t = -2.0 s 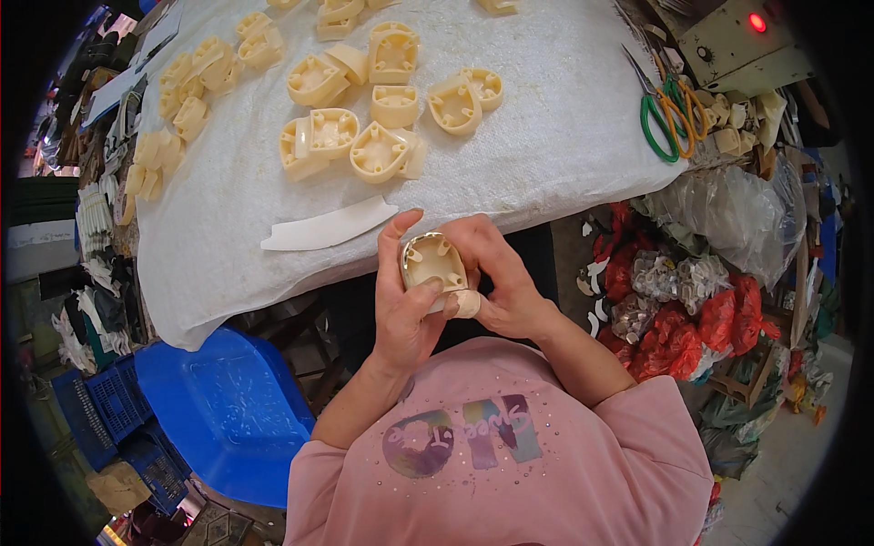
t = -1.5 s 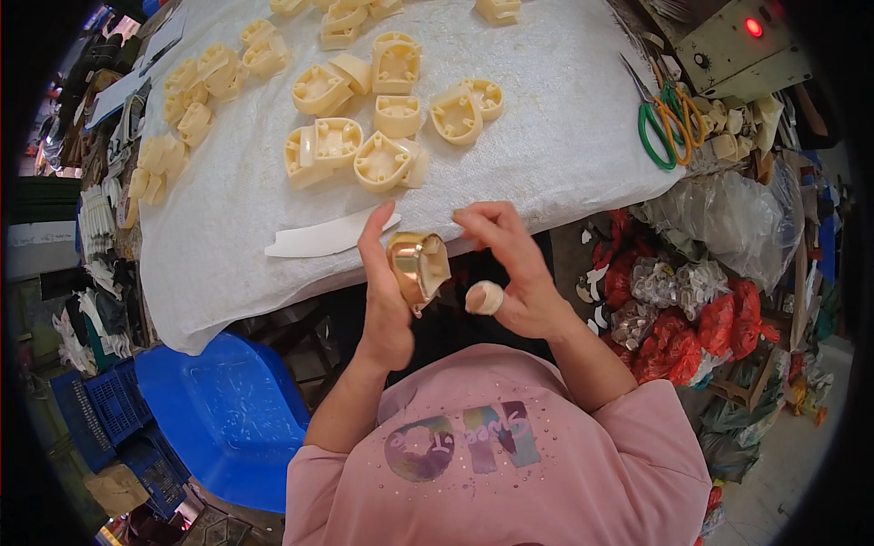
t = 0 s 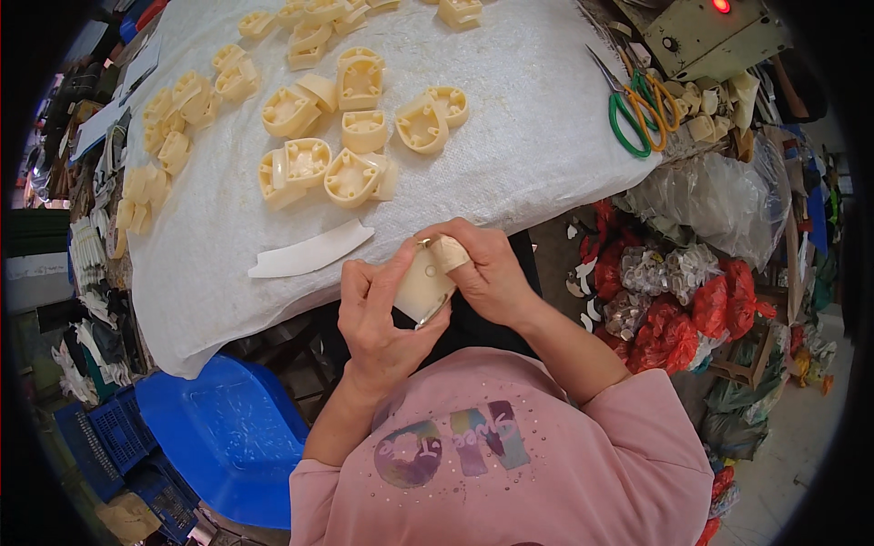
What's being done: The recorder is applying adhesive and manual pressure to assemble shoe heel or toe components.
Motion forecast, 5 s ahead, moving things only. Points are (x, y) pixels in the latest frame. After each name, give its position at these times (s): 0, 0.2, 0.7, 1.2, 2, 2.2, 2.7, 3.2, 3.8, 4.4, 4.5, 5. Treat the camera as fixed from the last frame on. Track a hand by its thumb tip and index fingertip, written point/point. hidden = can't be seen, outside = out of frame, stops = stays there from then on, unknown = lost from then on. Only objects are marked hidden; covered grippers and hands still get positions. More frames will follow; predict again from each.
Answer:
cream shoe heel with gold wrap: (425, 283) (427, 276) (420, 270) (427, 274) (446, 288) (448, 284) (438, 286) (433, 276) (425, 289) (412, 284) (418, 296) (412, 292)
left hand: (433, 295)/(413, 244) (432, 288)/(410, 241) (430, 282)/(409, 250) (442, 298)/(389, 229) (427, 302)/(424, 300) (437, 305)/(428, 298) (439, 308)/(427, 307) (425, 300)/(412, 290) (419, 291)/(408, 289) (402, 299)/(393, 299) (412, 314)/(405, 307) (384, 299)/(412, 240)
right hand: (434, 250)/(417, 244) (444, 241)/(420, 231) (430, 271)/(416, 223) (456, 273)/(427, 219) (436, 250)/(426, 260) (437, 244)/(431, 261) (424, 247)/(408, 266) (431, 241)/(413, 273) (437, 274)/(444, 270) (449, 269)/(434, 224) (442, 291)/(420, 231) (433, 319)/(420, 232)

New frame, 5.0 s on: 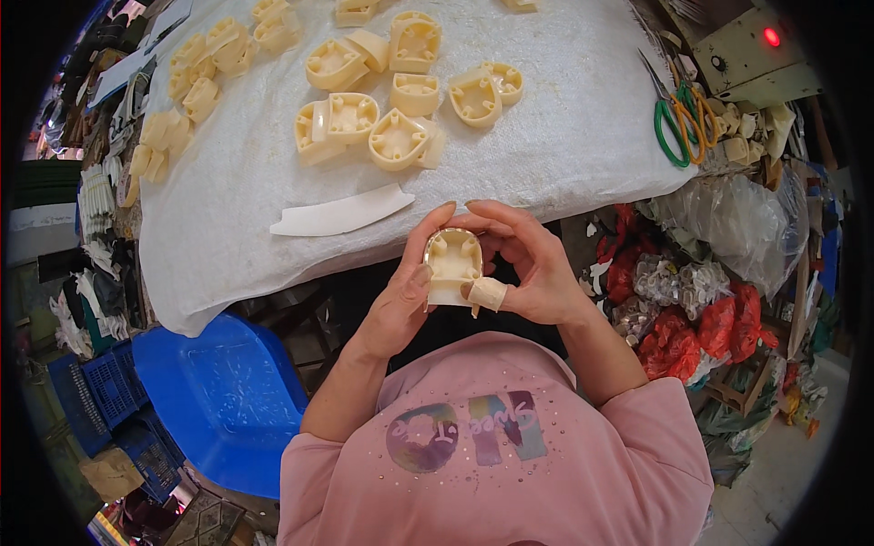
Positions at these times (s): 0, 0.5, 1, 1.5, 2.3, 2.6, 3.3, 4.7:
cream shoe heel with gold wrap: (452, 265) (446, 256) (364, 275) (358, 265) (231, 318) (244, 338) (267, 367) (267, 367)
white-backed gold wrapping strip: (341, 214) (341, 214) (341, 214) (341, 214) (341, 214) (341, 214) (319, 217) (319, 221)
left hand: (424, 269)/(452, 212) (400, 233)/(441, 196) (324, 265)/(343, 214) (312, 270)/(332, 222) (230, 323)/(205, 309) (268, 351)/(257, 336) (257, 294)/(250, 276) (303, 283)/(304, 265)
right hand: (468, 296)/(465, 204) (461, 277)/(462, 199) (465, 245)/(452, 192) (389, 289)/(378, 240) (407, 240)/(388, 214) (374, 232)/(359, 220) (362, 242)/(360, 230) (358, 237)/(360, 228)

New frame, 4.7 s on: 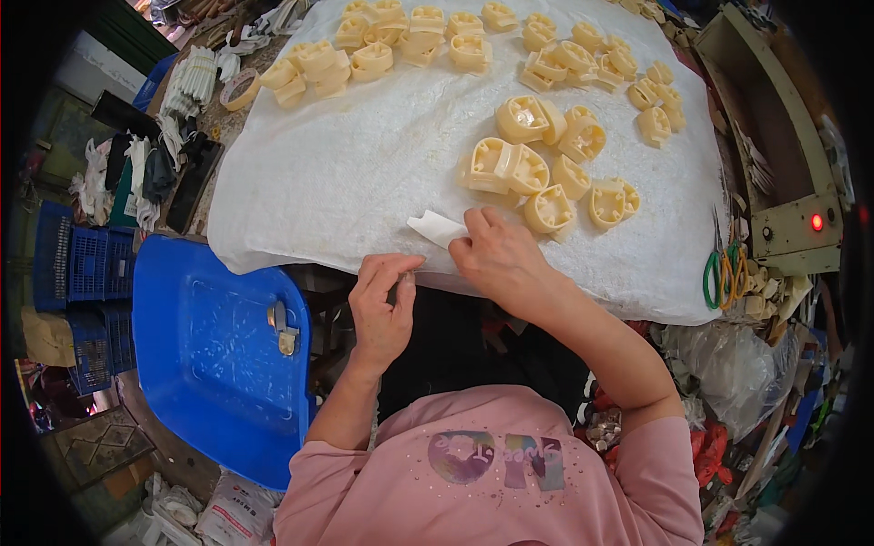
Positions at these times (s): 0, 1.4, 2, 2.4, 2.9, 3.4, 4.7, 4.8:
cream plastic shoe heel: (608, 205) (608, 205) (601, 205) (616, 245) (600, 303) (573, 304) (553, 295) (554, 295)
white-backed gold wrapping strip: (440, 229) (494, 233) (532, 248) (527, 251) (526, 257) (525, 268) (538, 287) (539, 286)
left hand: (406, 276)/(417, 261) (520, 292)/(514, 271) (509, 244)/(523, 212) (499, 245)/(526, 231) (509, 258)/(532, 237) (520, 273)/(549, 250) (528, 289)/(536, 277) (529, 289)/(536, 276)
right hand: (472, 260)/(476, 254) (585, 295)/(595, 278) (598, 219)/(601, 183) (604, 270)/(627, 237) (585, 311)/(625, 289) (576, 303)/(594, 296) (562, 325)/(552, 307) (563, 325)/(553, 306)

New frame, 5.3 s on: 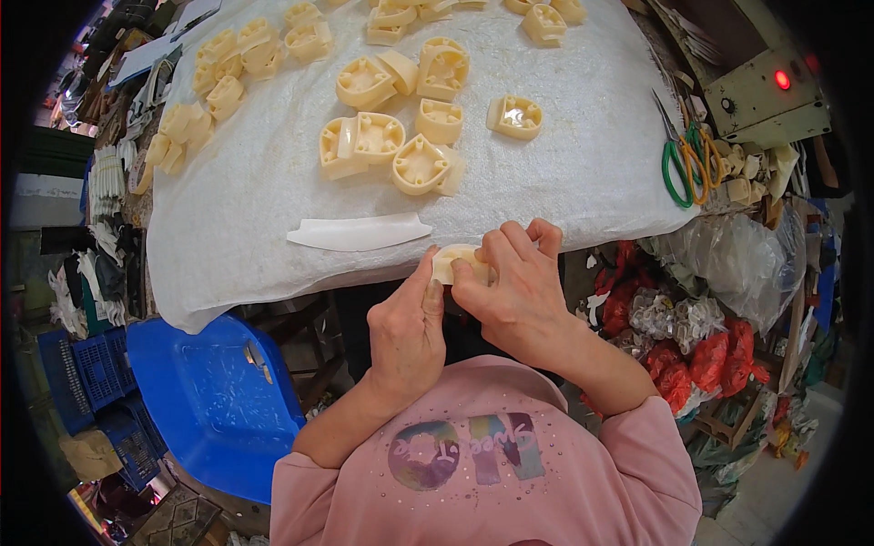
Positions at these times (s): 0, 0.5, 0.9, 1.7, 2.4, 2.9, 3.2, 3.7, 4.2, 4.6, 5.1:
cream plastic shoe heel: (459, 265) (453, 281) (453, 286) (461, 276) (467, 281) (473, 295) (474, 304) (467, 285) (428, 274) (475, 299) (482, 297)
white-backed gold wrapping strip: (438, 262) (433, 276) (434, 277) (437, 274) (445, 272) (451, 279) (454, 295) (447, 271) (451, 242) (483, 275) (478, 280)
left hand: (437, 281)/(431, 246) (425, 287)/(466, 256) (448, 299)/(465, 275) (433, 298)/(427, 286) (439, 298)/(435, 284) (457, 293)/(447, 285) (468, 296)/(451, 296) (466, 315)/(456, 300) (432, 297)/(422, 300) (461, 324)/(464, 327) (468, 325)/(465, 332)
right hand: (475, 289)/(462, 277) (476, 300)/(455, 286) (479, 303)/(456, 297) (484, 291)/(464, 279) (488, 291)/(469, 274) (489, 303)/(468, 285) (493, 308)/(471, 298) (486, 305)/(465, 294) (503, 322)/(523, 260) (527, 286)/(505, 271) (514, 290)/(491, 287)

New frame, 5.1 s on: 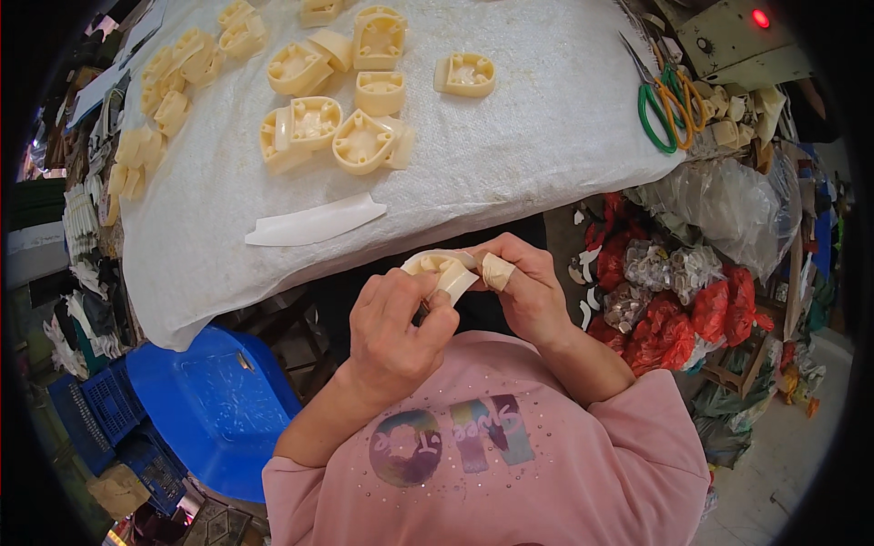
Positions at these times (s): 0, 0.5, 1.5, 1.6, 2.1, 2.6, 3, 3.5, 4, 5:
cream plastic shoe heel: (442, 276) (433, 269) (442, 270) (439, 266) (442, 260) (448, 257) (453, 280) (457, 292) (451, 277) (437, 276)
white-backed gold wrapping strip: (442, 255) (428, 253) (455, 259) (453, 256) (440, 252) (443, 252) (460, 309) (464, 320) (470, 256) (433, 242)
left hand: (438, 305)/(434, 314) (426, 296)/(430, 294) (439, 290)/(427, 292) (436, 287)/(422, 288) (438, 275)/(428, 276) (436, 274)/(430, 270) (442, 276)/(431, 267) (449, 281)/(436, 273) (440, 272)/(427, 261) (406, 265)/(434, 201)
right hand: (484, 262)/(460, 260) (475, 265)/(456, 269) (478, 253)/(461, 184) (482, 261)/(469, 207) (472, 254)/(466, 243) (473, 250)/(468, 242) (473, 260)/(469, 247) (465, 263)/(471, 253) (487, 232)/(476, 239) (455, 298)/(444, 221)

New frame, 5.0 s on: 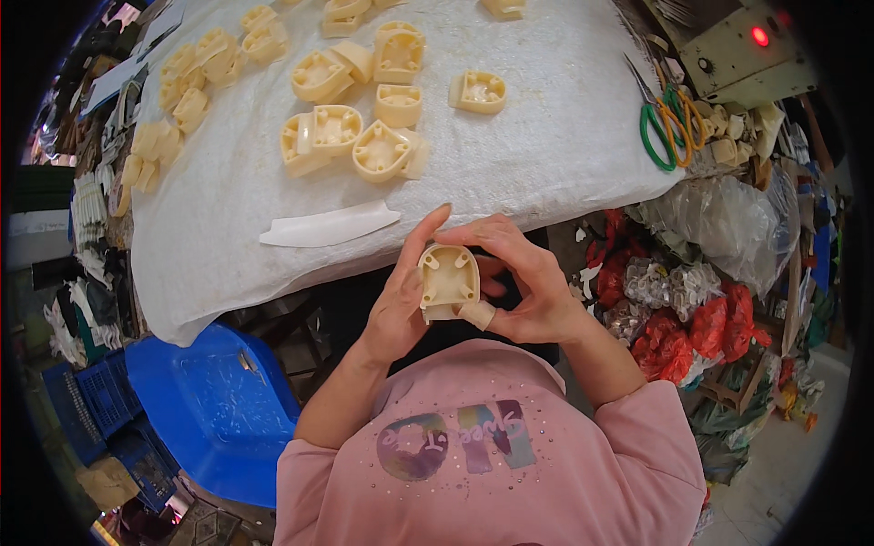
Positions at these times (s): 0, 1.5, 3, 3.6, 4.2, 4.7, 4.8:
cream plastic shoe heel: (448, 280) (449, 291) (432, 273) (428, 257) (425, 247) stops
white-backed gold wrapping strip: (445, 247) (449, 258) (428, 247) (420, 224) (416, 215) stops
left hand: (421, 267)/(446, 210) (409, 257)/(424, 210) (413, 246)/(425, 239) (419, 269)/(403, 212) (404, 267)/(409, 199) (392, 244)/(411, 202) (370, 238)/(406, 199)
right hand: (463, 302)/(457, 227) (434, 267)/(417, 259) (441, 259)/(415, 233) (454, 248)/(419, 207) (464, 236)/(425, 198) (450, 243)/(423, 207) (453, 237)/(427, 202)

